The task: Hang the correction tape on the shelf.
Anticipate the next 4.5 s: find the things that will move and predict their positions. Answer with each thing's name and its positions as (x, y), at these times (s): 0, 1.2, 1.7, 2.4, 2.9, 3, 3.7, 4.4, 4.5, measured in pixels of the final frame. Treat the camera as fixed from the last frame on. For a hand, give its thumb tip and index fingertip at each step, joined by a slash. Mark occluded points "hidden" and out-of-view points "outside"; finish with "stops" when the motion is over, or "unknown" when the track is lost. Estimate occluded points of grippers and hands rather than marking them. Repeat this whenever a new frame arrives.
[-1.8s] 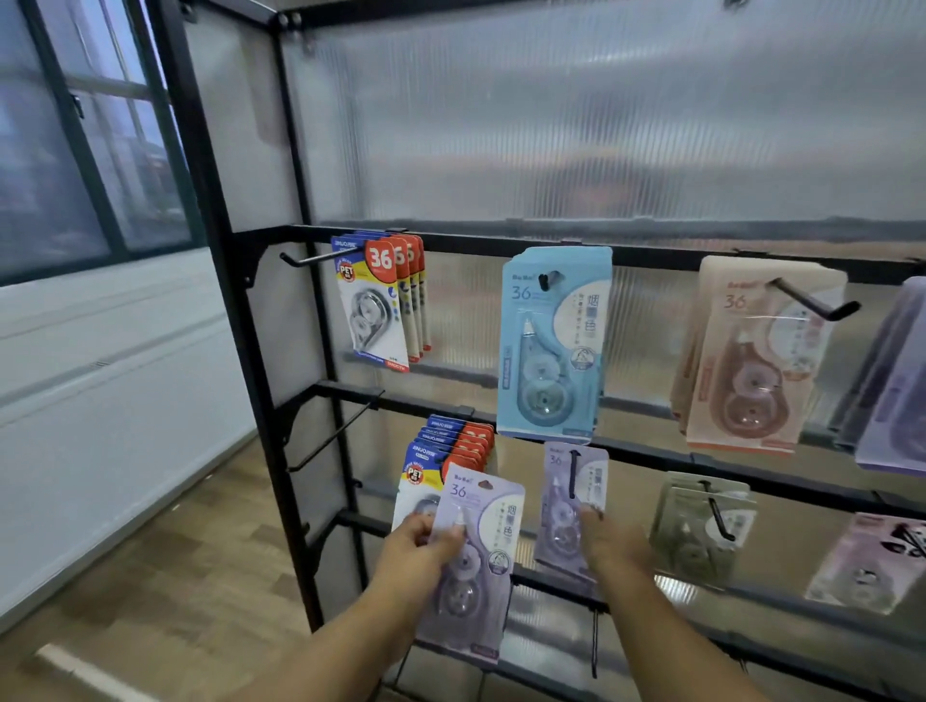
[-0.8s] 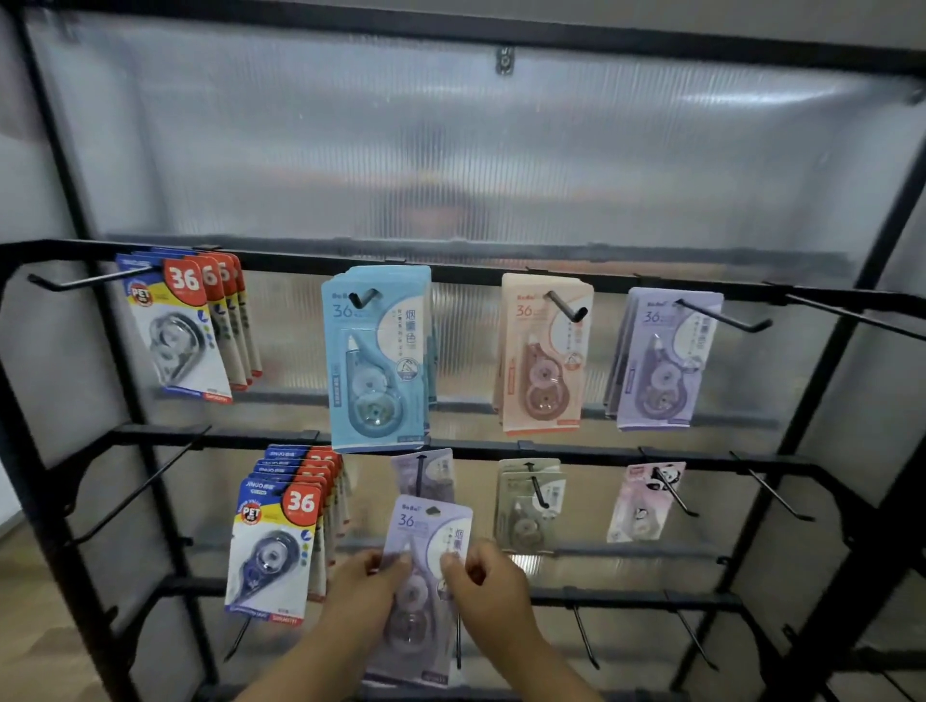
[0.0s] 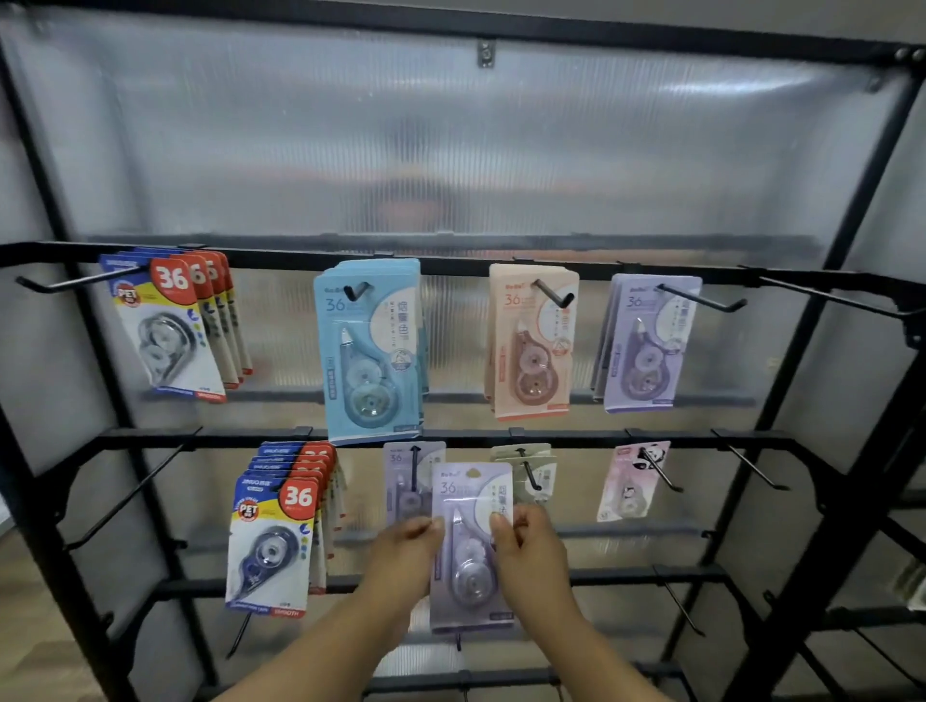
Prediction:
purple correction tape pack: (472, 547) (716, 395) (650, 347) (646, 335) stops
purple correction tape pack: (411, 483) (411, 483) (411, 483) (411, 483) (399, 497) (404, 540) (615, 505) (737, 389) (718, 382)
left hand: (442, 517)/(460, 523) (672, 426)/(695, 449) (558, 442)/(569, 446) (338, 523)/(349, 530) (333, 539)/(341, 544) (347, 536)/(359, 534) (604, 550)/(593, 548) (714, 425)/(698, 441) (698, 415)/(683, 432)
right hand: (497, 511)/(504, 525) (749, 355)/(753, 369) (677, 321)/(681, 335) (438, 462)/(439, 449) (430, 464)/(431, 472) (434, 471)/(430, 476) (619, 406)/(620, 412) (740, 302)/(750, 312) (722, 297)/(731, 308)

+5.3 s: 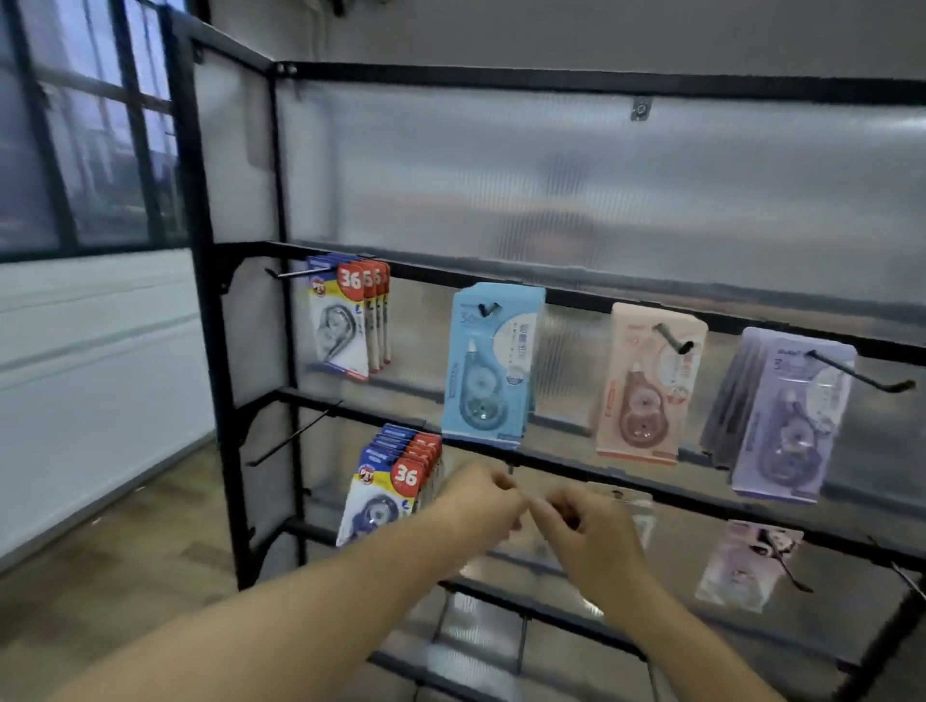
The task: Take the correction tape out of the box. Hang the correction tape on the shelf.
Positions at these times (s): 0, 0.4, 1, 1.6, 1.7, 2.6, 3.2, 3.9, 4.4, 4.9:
left hand: (522, 493)/(529, 503) outside unknown
right hand: (529, 502)/(542, 530) outside unknown

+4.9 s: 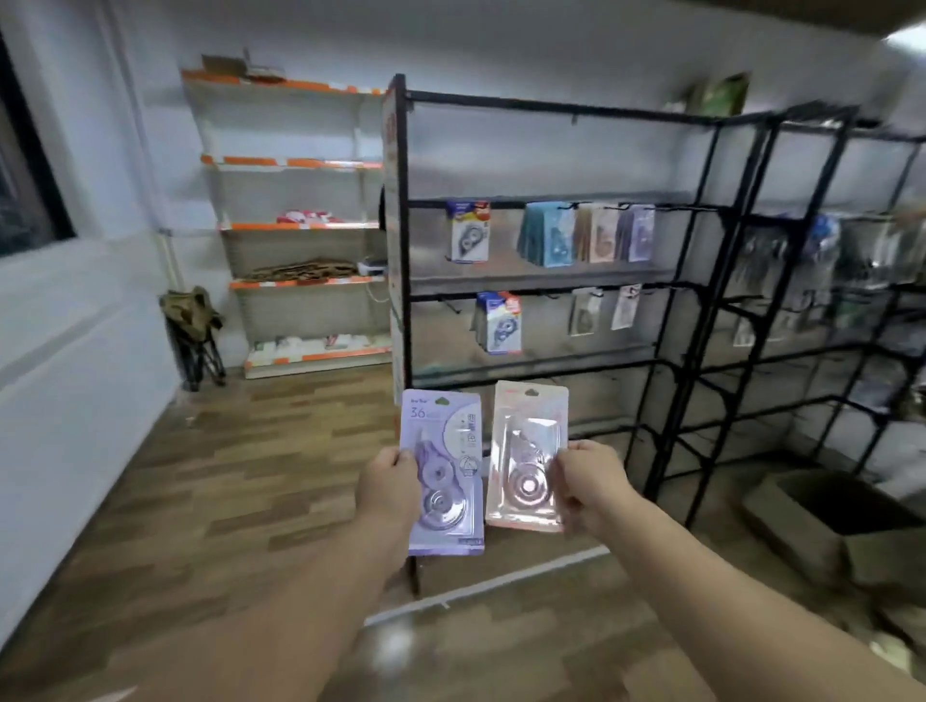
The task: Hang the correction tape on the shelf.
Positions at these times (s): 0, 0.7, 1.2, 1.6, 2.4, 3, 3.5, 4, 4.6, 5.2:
purple correction tape pack: (441, 472) (606, 333) (614, 302) (622, 281) (604, 251) (600, 242) (640, 268) (682, 226) (643, 230) (658, 224)
pink correction tape pack: (527, 456) (657, 353) (654, 313) (640, 286) (628, 238) (603, 237) stops
left hand: (403, 456)/(416, 475) (585, 332)/(593, 337) (593, 303)/(601, 311) (596, 284)/(607, 287) (582, 250)/(589, 256) (576, 239)/(582, 247) (622, 268)/(631, 272) (658, 247)/(670, 251) (631, 265)/(636, 265) (592, 286)/(599, 286)
right hand: (569, 479)/(558, 468) (675, 365)/(667, 364) (668, 321)/(662, 319) (654, 289)/(648, 290) (641, 237)/(637, 241) (615, 230)/(619, 246) (637, 266)/(641, 268) (680, 216)/(684, 221) (644, 220)/(649, 229) (586, 276)/(599, 283)

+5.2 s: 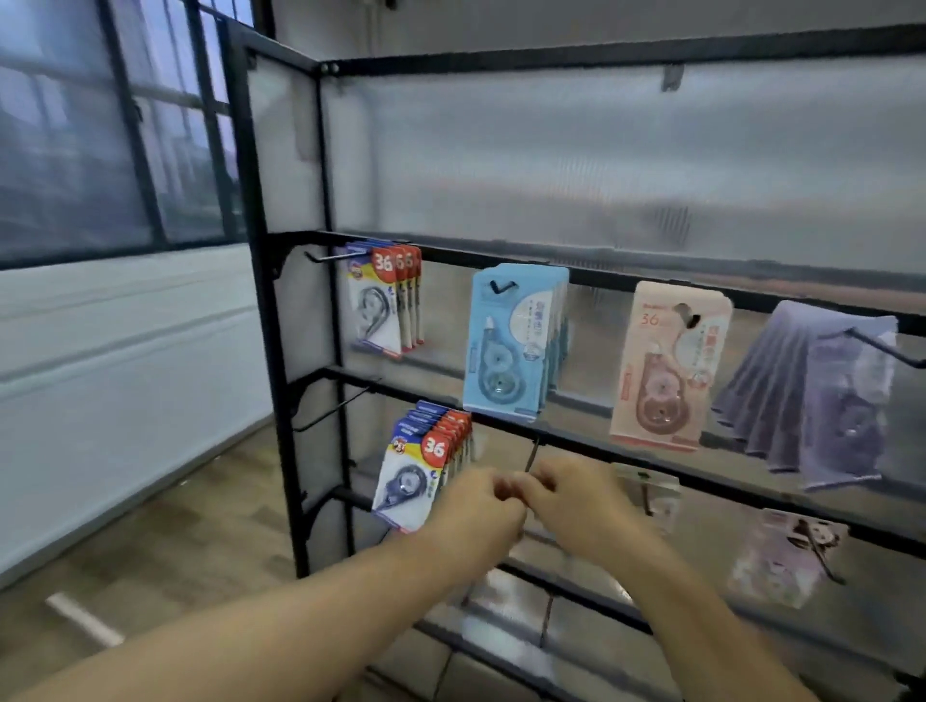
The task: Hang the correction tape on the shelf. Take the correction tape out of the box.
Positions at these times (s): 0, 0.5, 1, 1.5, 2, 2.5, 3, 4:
left hand: (510, 506)/(525, 516) outside unknown
right hand: (515, 469)/(537, 506) outside outside outside outside outside outside outside

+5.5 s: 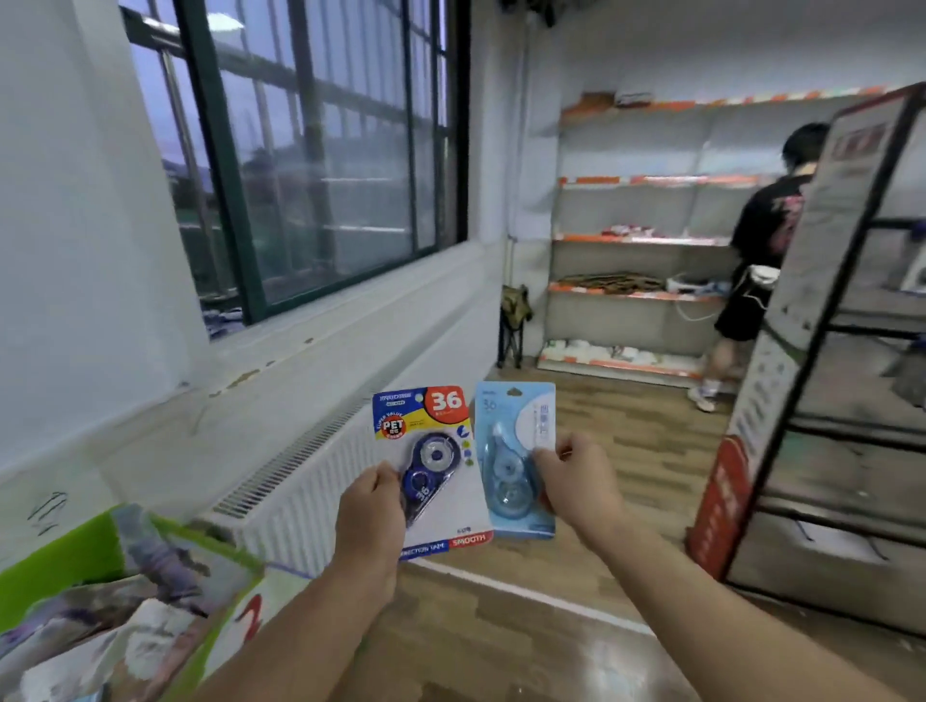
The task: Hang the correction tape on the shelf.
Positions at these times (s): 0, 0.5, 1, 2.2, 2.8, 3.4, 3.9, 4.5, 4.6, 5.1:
red, white and blue correction tape pack: (431, 470) outside outside outside outside outside outside outside outside outside
light blue correction tape pack: (515, 459) outside outside outside outside stops
left hand: (391, 466)/(412, 492) outside outside outside outside outside outside outside outside outside
right hand: (540, 449)/(545, 458) outside outside outside outside outside outside outside outside outside

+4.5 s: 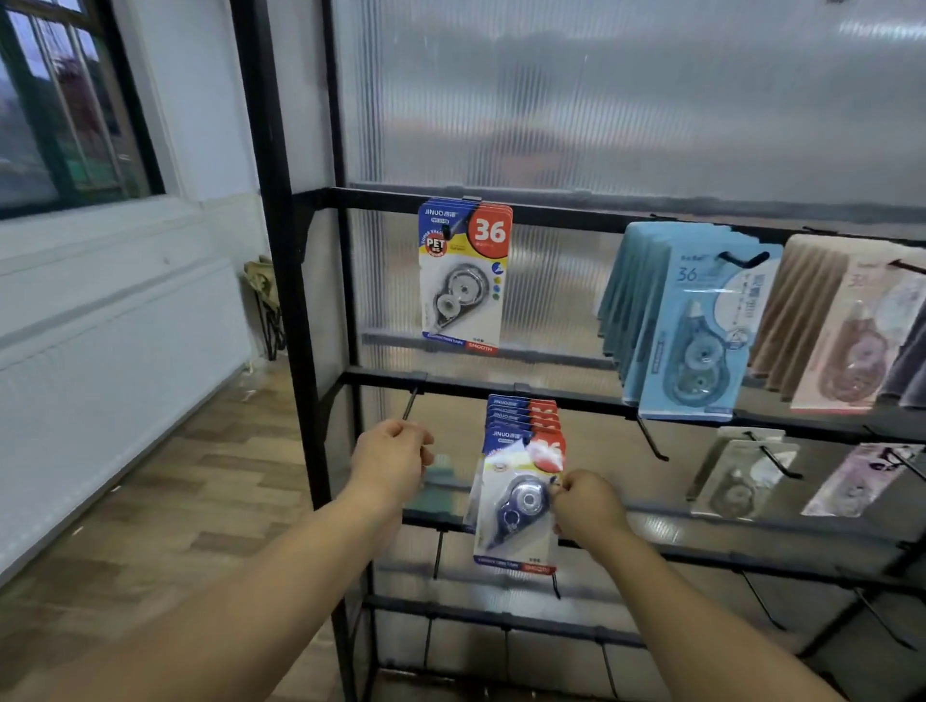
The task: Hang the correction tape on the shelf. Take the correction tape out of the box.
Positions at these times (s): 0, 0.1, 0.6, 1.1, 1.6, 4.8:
left hand: (419, 426)/(434, 436) (424, 433)/(440, 441) (443, 440)/(462, 447) (441, 453)/(463, 462) outside unknown
right hand: (554, 491)/(552, 507) (549, 491)/(551, 511) (557, 489)/(556, 496) (590, 443)/(605, 472) (198, 653)/(246, 676) unknown

